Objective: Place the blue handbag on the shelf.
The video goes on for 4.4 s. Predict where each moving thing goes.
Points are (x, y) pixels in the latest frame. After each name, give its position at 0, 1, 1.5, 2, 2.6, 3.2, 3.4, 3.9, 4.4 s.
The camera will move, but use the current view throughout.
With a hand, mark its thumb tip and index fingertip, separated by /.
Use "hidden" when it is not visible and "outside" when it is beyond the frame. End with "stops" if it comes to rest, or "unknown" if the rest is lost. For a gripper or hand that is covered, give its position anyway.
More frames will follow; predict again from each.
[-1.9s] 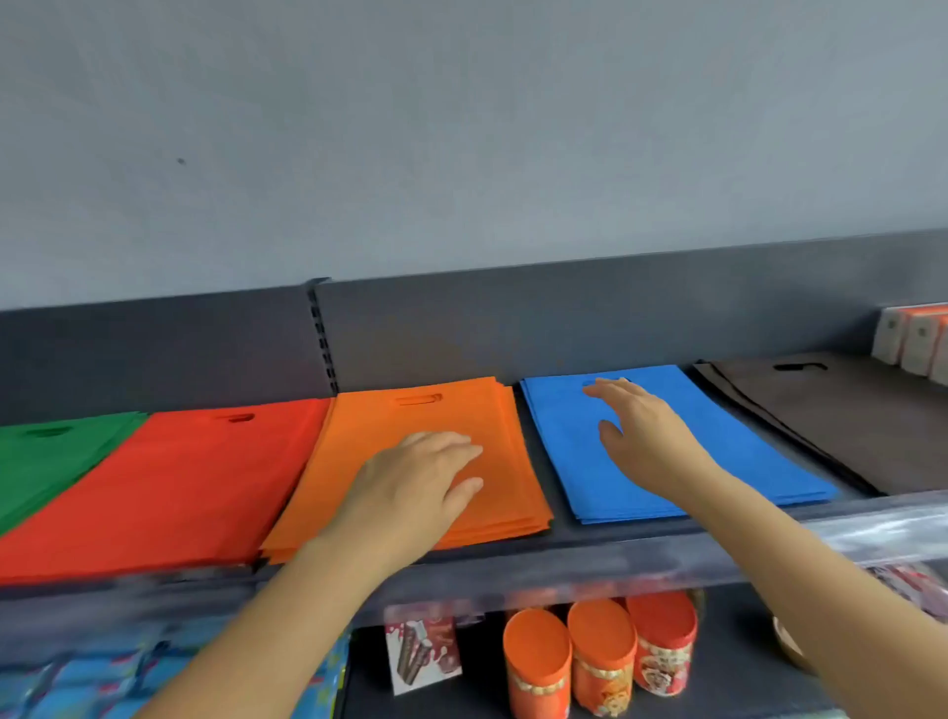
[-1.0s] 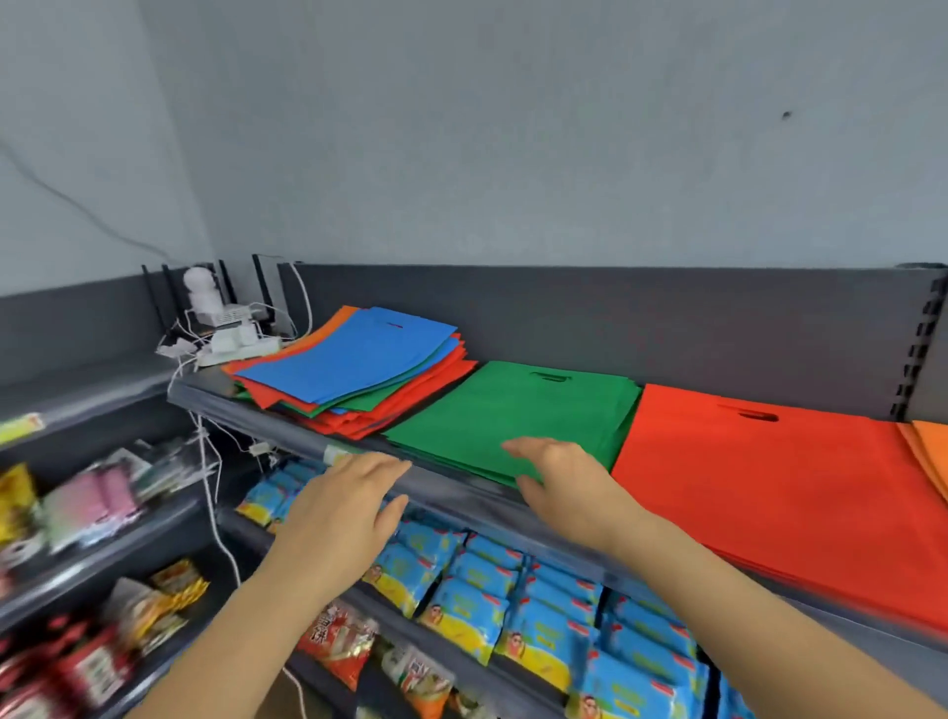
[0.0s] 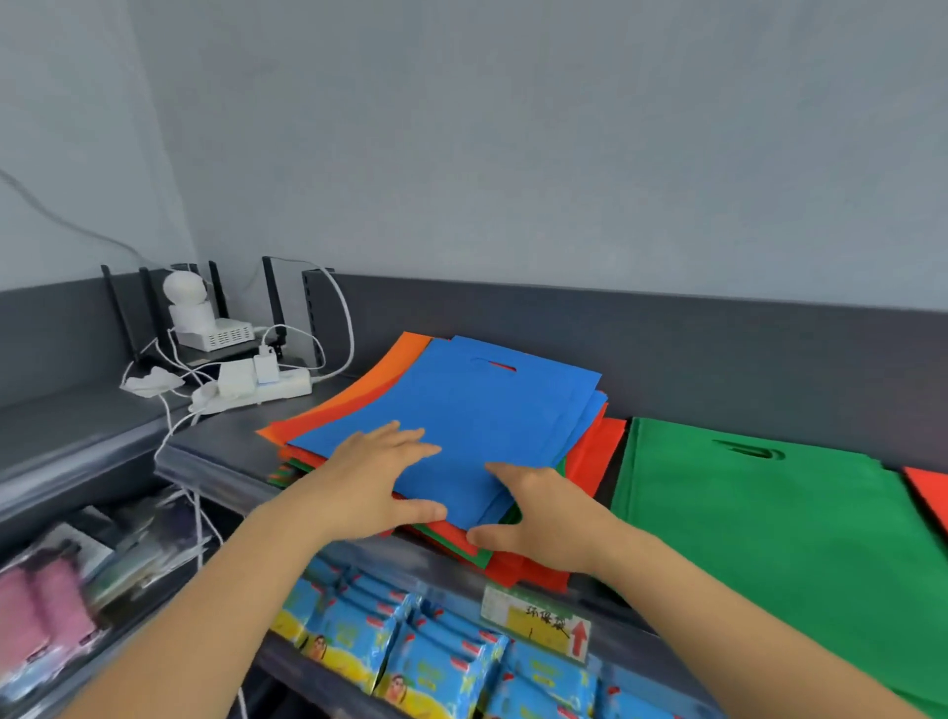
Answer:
blue non-woven handbags: (462, 421) (474, 394) (631, 417) outside outside hidden hidden hidden hidden
left hand: (455, 519)/(447, 440) (418, 416)/(418, 427) (482, 466)/(523, 444) outside outside unknown
right hand: (463, 532)/(475, 479) (527, 410)/(524, 439) (712, 471)/(700, 431) outside unknown

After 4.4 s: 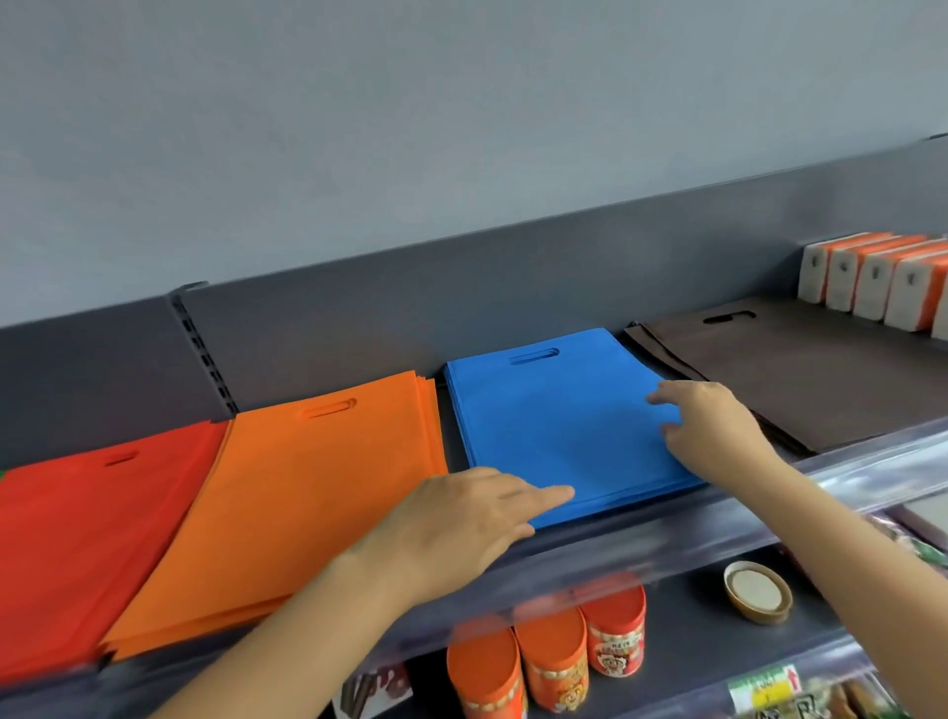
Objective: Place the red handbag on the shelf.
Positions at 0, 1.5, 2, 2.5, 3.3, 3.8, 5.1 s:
red non-woven handbag: outside outside outside outside outside outside (197, 485)
left hand: (530, 523)/(570, 482) outside outside outside outside outside outside
right hand: (668, 421)/(650, 390) outside outside outside outside outside (26, 561)/(38, 504)

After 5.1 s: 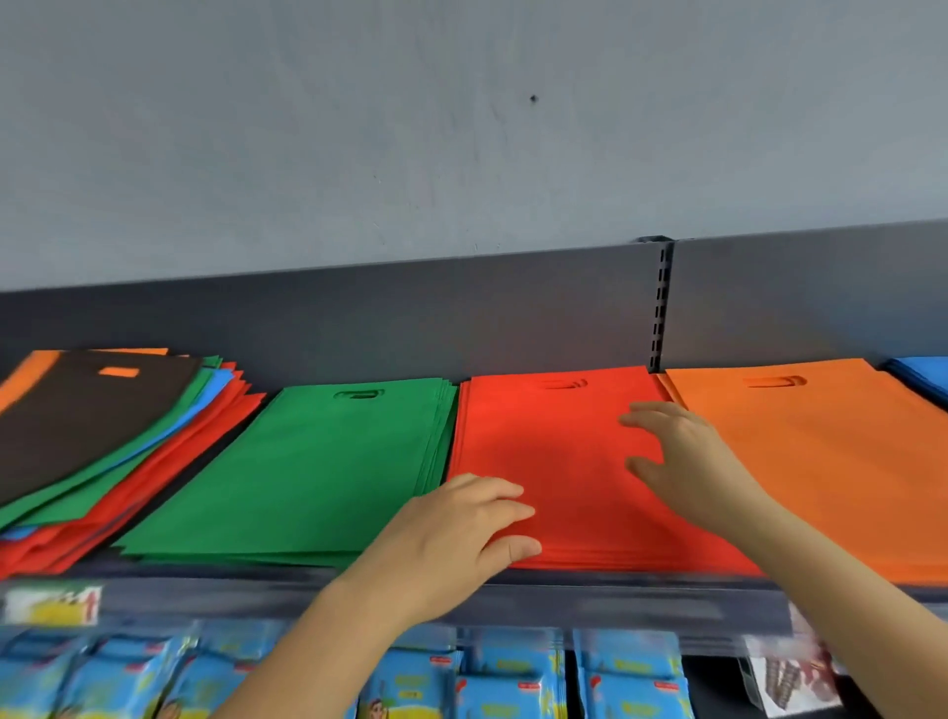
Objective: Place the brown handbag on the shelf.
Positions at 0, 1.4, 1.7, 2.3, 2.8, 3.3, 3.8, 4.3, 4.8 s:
brown non-woven handbag: (81, 418) (148, 409) (134, 405) (121, 416) (275, 377) (685, 430) outside outside outside
left hand: (544, 535)/(545, 490) outside outside outside (47, 455)/(68, 402) (537, 446)/(532, 389) (920, 385)/(930, 348) outside outside
right hand: (629, 461)/(617, 413) outside/(54, 432) (2, 491)/(87, 436) (34, 465)/(22, 437) (255, 448)/(213, 417) (908, 534)/(897, 460) outside outside outside

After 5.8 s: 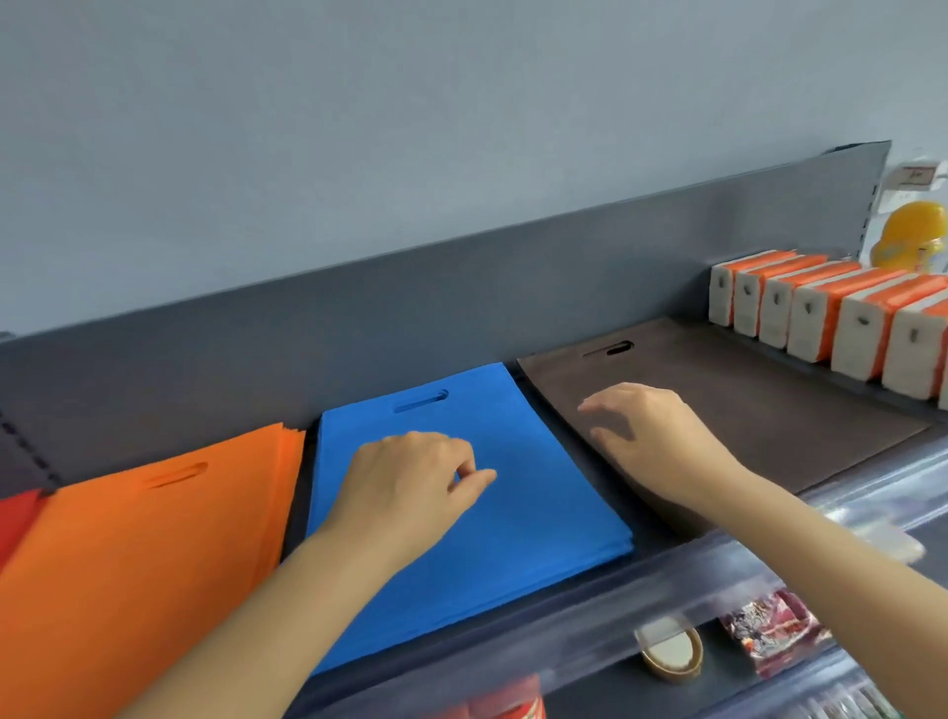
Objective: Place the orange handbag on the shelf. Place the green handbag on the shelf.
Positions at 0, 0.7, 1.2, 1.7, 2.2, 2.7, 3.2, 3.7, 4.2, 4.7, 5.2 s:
right hand: (596, 424)/(577, 401) outside outside unknown

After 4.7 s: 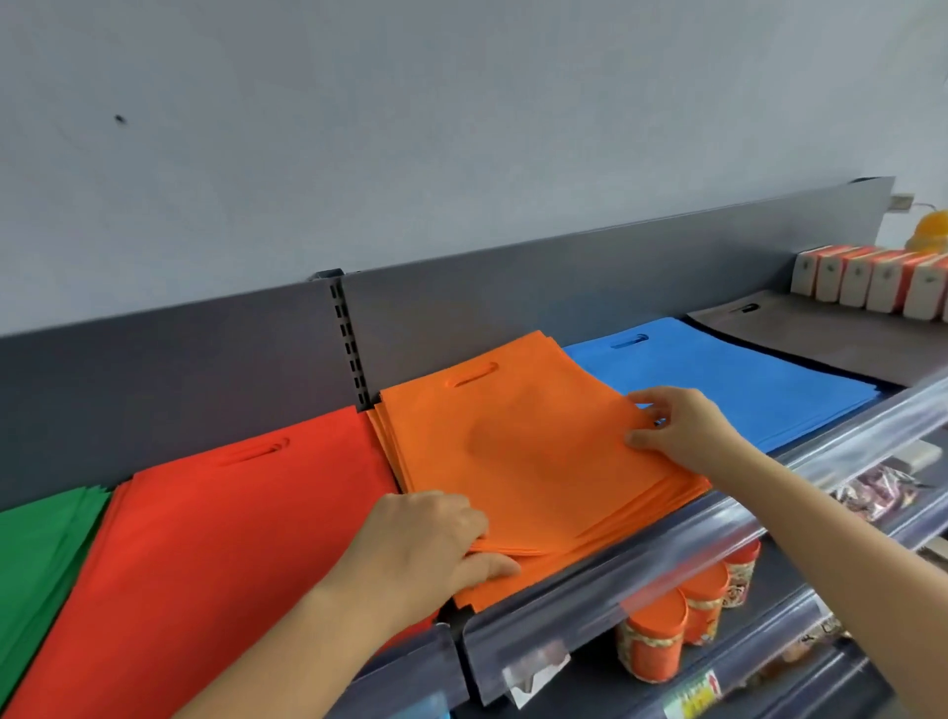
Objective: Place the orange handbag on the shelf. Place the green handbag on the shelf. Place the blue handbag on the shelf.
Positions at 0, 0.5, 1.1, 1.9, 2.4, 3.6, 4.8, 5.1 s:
orange non-woven handbags: (526, 448) (512, 458) (458, 422) stops
left hand: (526, 556)/(481, 549) (518, 555)/(511, 525) outside unknown
right hand: (625, 437)/(626, 396) (566, 477)/(554, 467) outside unknown

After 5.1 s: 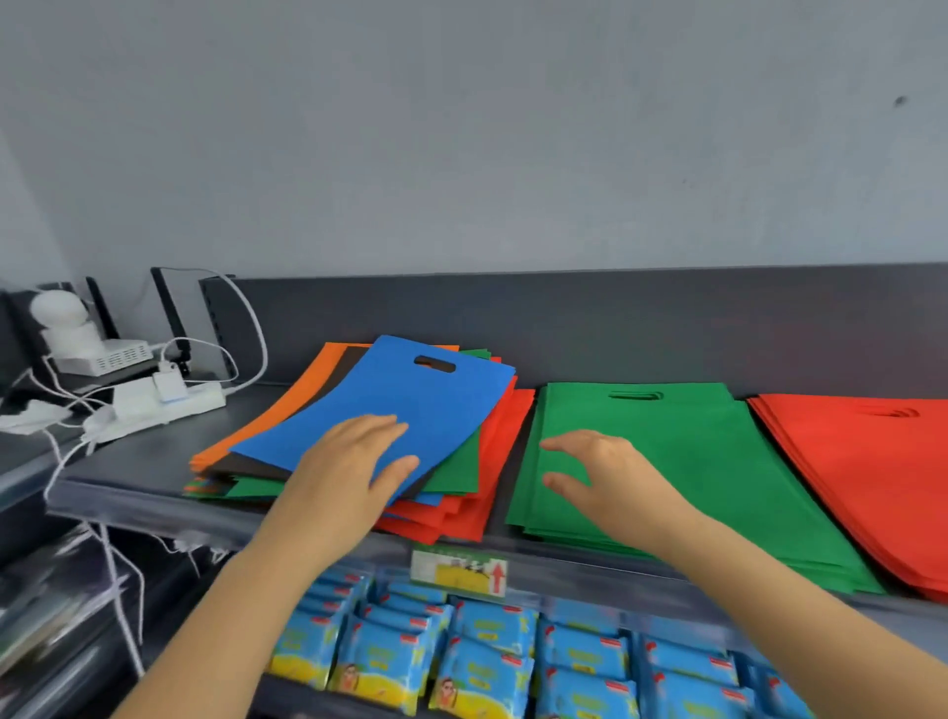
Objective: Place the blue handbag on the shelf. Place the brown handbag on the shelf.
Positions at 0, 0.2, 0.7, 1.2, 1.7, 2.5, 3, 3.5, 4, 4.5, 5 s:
blue non-woven handbag: (393, 408) (393, 408) (379, 409) (384, 406) (415, 425) outside outside outside outside outside outside
left hand: (417, 451)/(411, 406) (345, 472)/(345, 418) (329, 454)/(315, 473) (317, 424)/(297, 450) (381, 470)/(380, 488) outside outside outside outside outside outside
right hand: (540, 468)/(533, 428) (409, 476)/(416, 421) (380, 453)/(419, 480) (441, 437)/(450, 437) (491, 472)/(475, 458) outside outside outside outside outside outside

